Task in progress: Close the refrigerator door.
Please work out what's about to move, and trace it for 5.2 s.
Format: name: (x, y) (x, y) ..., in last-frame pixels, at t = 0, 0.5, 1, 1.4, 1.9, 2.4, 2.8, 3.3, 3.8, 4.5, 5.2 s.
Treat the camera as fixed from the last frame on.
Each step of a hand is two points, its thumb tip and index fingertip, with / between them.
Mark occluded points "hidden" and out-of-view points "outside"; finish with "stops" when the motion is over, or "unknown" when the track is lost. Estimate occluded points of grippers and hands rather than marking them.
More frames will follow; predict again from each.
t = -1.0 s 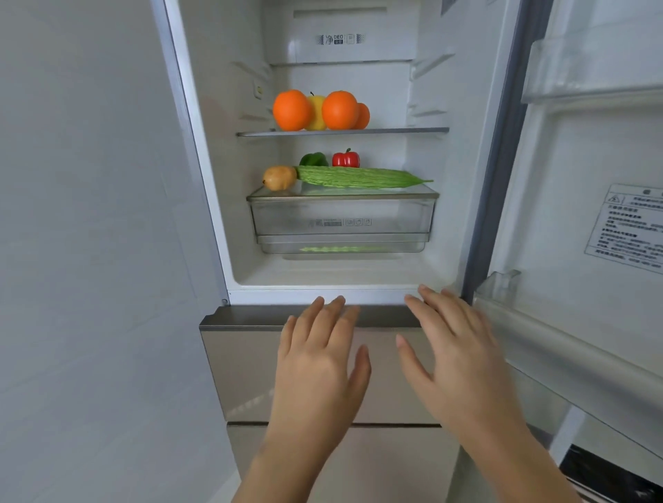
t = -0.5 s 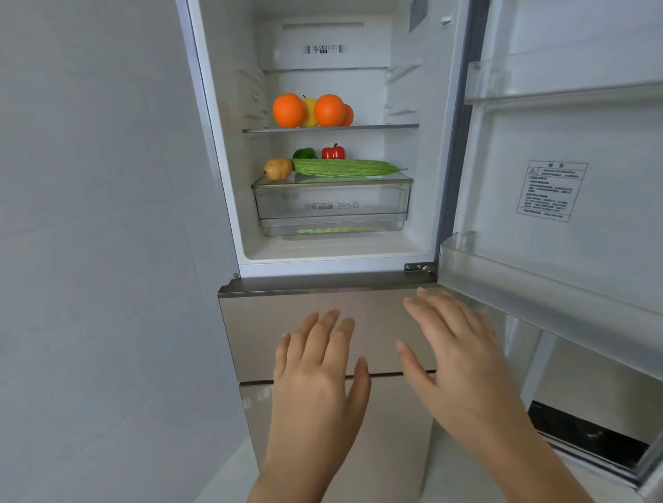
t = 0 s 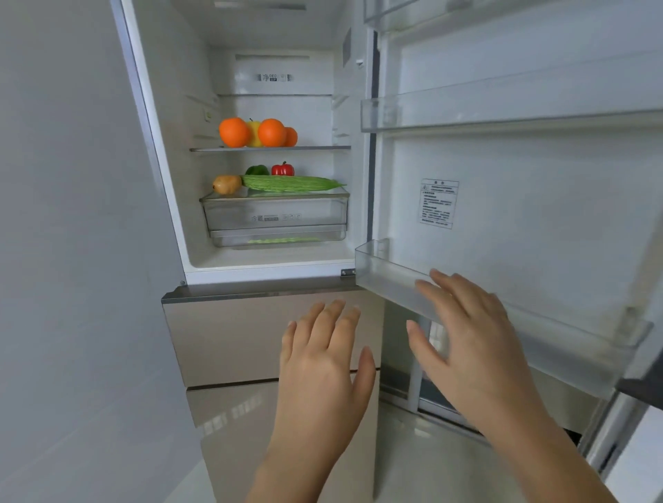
refrigerator door: (518, 166) (518, 166) (491, 155) (478, 156) (473, 167) (440, 188) (410, 187) (351, 185) (315, 181) (280, 181) (265, 178)
left hand: (363, 347)/(355, 310) (593, 326)/(569, 288) (654, 332)/(622, 296) (651, 352)/(620, 314) (623, 388)/(597, 350) (538, 425)/(505, 378) (449, 469)/(412, 420) outside/(228, 460) (77, 436)/(67, 394) (55, 329)/(50, 306) (120, 266)/(114, 253)
right hand: (414, 319)/(421, 287) outside outside outside outside (624, 357)/outside (526, 414)/(558, 322) (305, 442)/(314, 345) (108, 394)/(107, 328) (126, 301)/(100, 261) (175, 254)/(166, 226)

